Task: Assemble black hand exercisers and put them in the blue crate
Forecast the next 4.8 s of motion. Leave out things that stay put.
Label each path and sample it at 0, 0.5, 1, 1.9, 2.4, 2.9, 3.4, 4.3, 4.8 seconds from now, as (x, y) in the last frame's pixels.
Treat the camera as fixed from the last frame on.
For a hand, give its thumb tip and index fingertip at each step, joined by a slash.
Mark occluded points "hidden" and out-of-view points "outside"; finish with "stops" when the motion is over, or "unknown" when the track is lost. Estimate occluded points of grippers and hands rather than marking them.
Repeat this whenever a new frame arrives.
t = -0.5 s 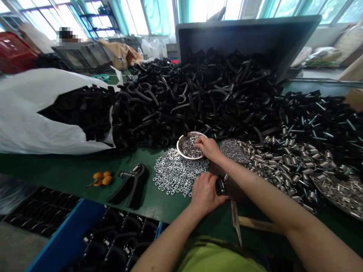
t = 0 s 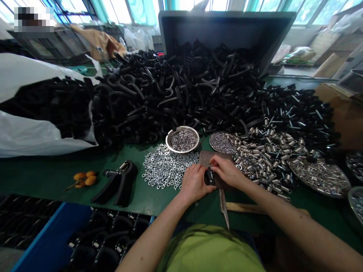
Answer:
black hand exerciser with spring: (209, 177) (210, 177) (209, 175) (204, 178) (213, 169) (212, 180) (212, 179) (210, 174) (222, 177)
wooden-handled hammer: (252, 209) (252, 209) (252, 209) (252, 209) (252, 209) (252, 209) (260, 182) (266, 220) (285, 223)
left hand: (215, 187)/(209, 172) (215, 188)/(213, 168) (217, 183)/(211, 166) (197, 162)/(205, 167) (217, 174)/(214, 165) (216, 191)/(211, 172) (216, 191)/(210, 173) (219, 183)/(207, 169) (213, 179)/(211, 163)
right hand: (214, 167)/(209, 165) (219, 152)/(217, 152) (228, 142)/(226, 142) (215, 169)/(215, 170) (218, 172)/(215, 171) (238, 196)/(240, 195) (262, 191)/(252, 179) (263, 220)/(249, 207) (221, 171)/(217, 165)

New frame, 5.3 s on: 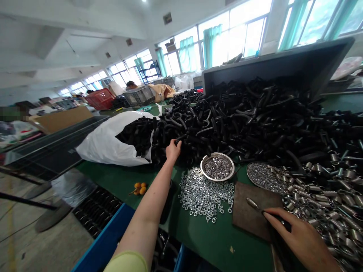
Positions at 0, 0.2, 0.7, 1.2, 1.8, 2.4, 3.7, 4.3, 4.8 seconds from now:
black hand exerciser with spring: (276, 227) (281, 232) (278, 256) outside (235, 227) (249, 254) outside (252, 248) (249, 238)
black hooked handle piece: (177, 142) (170, 135) (236, 239) (241, 246) (218, 218) (237, 238) (242, 254) (243, 243) (242, 234)
left hand: (181, 142)/(177, 141) (175, 132)/(171, 131) (229, 206)/(240, 208) (259, 234)/(246, 226) (239, 234)/(222, 208) (251, 271)/(244, 223) outside/(244, 211) (270, 269)/(247, 215) (262, 264)/(252, 217)
right hand: (267, 216)/(264, 213) (270, 218)/(267, 213) (276, 230)/(269, 231) (272, 245)/(268, 252) (244, 208)/(250, 201) (263, 248)/(258, 243) (254, 253)/(253, 241) (258, 242)/(255, 245) (252, 232)/(254, 231)

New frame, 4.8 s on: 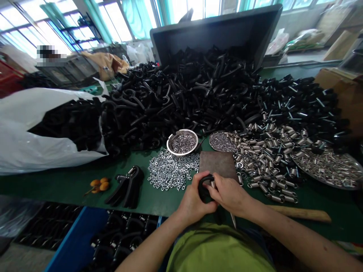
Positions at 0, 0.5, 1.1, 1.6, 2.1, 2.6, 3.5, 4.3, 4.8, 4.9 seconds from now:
black hand exerciser with spring: (208, 190) (211, 180) (211, 180) (211, 180) (213, 180) (216, 176) (214, 180) (213, 180) (211, 175) (213, 175)
wooden-handled hammer: (275, 212) (275, 212) (275, 212) (275, 212) (275, 212) (275, 212) (236, 168) (252, 194) (273, 210) (268, 209)
black hooked handle piece: (203, 189) (202, 182) (202, 182) (202, 182) (202, 183) hidden hidden hidden (218, 175) (220, 175)
left hand: (215, 203)/(208, 174) (194, 154)/(194, 150) (181, 143)/(181, 143) (194, 162)/(192, 163) (208, 171)/(207, 170) (211, 171)/(215, 171) (206, 182)/(213, 170) (204, 181)/(208, 170) (224, 186)/(220, 175) (224, 186)/(220, 172)
right hand: (208, 185)/(211, 184) (207, 157)/(209, 158) (182, 145)/(183, 142) (211, 154)/(210, 156) (213, 157)/(213, 159) (227, 173)/(225, 171) (235, 168)/(228, 162) (245, 194)/(236, 180) (258, 204)/(251, 196) (248, 174)/(241, 171)

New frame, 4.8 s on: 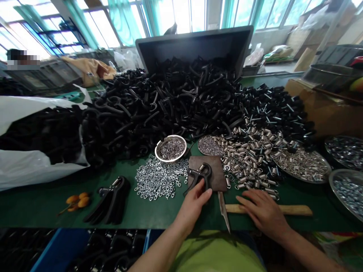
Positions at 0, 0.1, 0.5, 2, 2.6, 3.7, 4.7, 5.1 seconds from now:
black hooked handle piece: (207, 179) (208, 179) (208, 186) stops
left hand: (211, 190)/(207, 179) (210, 190)/(207, 177) (204, 148)/(204, 146) (188, 171)/(187, 172) (202, 175)/(202, 174) (203, 176)/(202, 172) (205, 177)/(203, 173) (203, 177)/(204, 177)
right hand: (244, 204)/(237, 198) (234, 176)/(228, 173) (217, 145)/(217, 146) (206, 164)/(205, 165) (206, 165)/(204, 165) (206, 165)/(204, 165) (206, 165)/(204, 164) (243, 206)/(239, 200)

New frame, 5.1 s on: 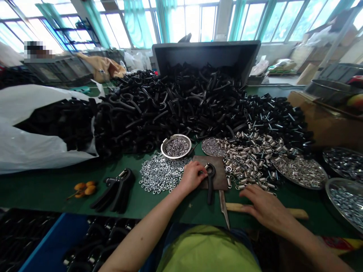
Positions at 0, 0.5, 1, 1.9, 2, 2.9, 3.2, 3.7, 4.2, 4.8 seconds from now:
wooden-handled hammer: (255, 210) (252, 175) (234, 173) (237, 177) (230, 186) (242, 197) stops
left hand: (206, 175)/(207, 174) (199, 183)/(207, 173) (199, 182)/(207, 172) (200, 181)/(202, 177) (200, 181)/(202, 177) (212, 148)/(211, 148) (213, 147)/(212, 146) (214, 148)/(213, 146) (212, 163)/(209, 159) (212, 165)/(212, 158)
right hand: (243, 203)/(240, 198) (255, 184)/(247, 167) (234, 175)/(227, 162) (237, 185)/(229, 168) (233, 189)/(225, 175) (244, 201)/(237, 191) stops

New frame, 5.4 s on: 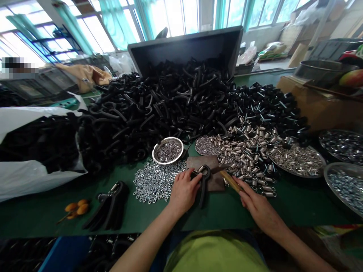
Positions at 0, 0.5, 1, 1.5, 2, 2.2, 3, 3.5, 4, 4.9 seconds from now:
black hand exerciser with spring: (201, 181) (201, 181) (178, 182) (108, 205) (106, 200) stops
wooden-handled hammer: (237, 187) (228, 165) (235, 187) (241, 205) (254, 207) stops
black hooked handle piece: (203, 187) (204, 187) (180, 188) hidden hidden hidden hidden hidden hidden hidden
black handle piece with adjuster: hidden hidden hidden hidden hidden (184, 132) (162, 187) (174, 183) (186, 197) (198, 199)
steel coil spring: hidden hidden hidden hidden hidden hidden (246, 144) (208, 186) (201, 191) (205, 189)
left hand: (197, 182)/(202, 171) (192, 187)/(202, 175) (169, 188)/(175, 173) (98, 200)/(102, 192) (186, 138)/(185, 136) (184, 131)/(184, 129) (166, 184)/(168, 182) (168, 184)/(171, 180) (196, 198)/(196, 195) (213, 203)/(209, 200)
right hand: (242, 190)/(233, 177) (232, 175)/(225, 158) unknown

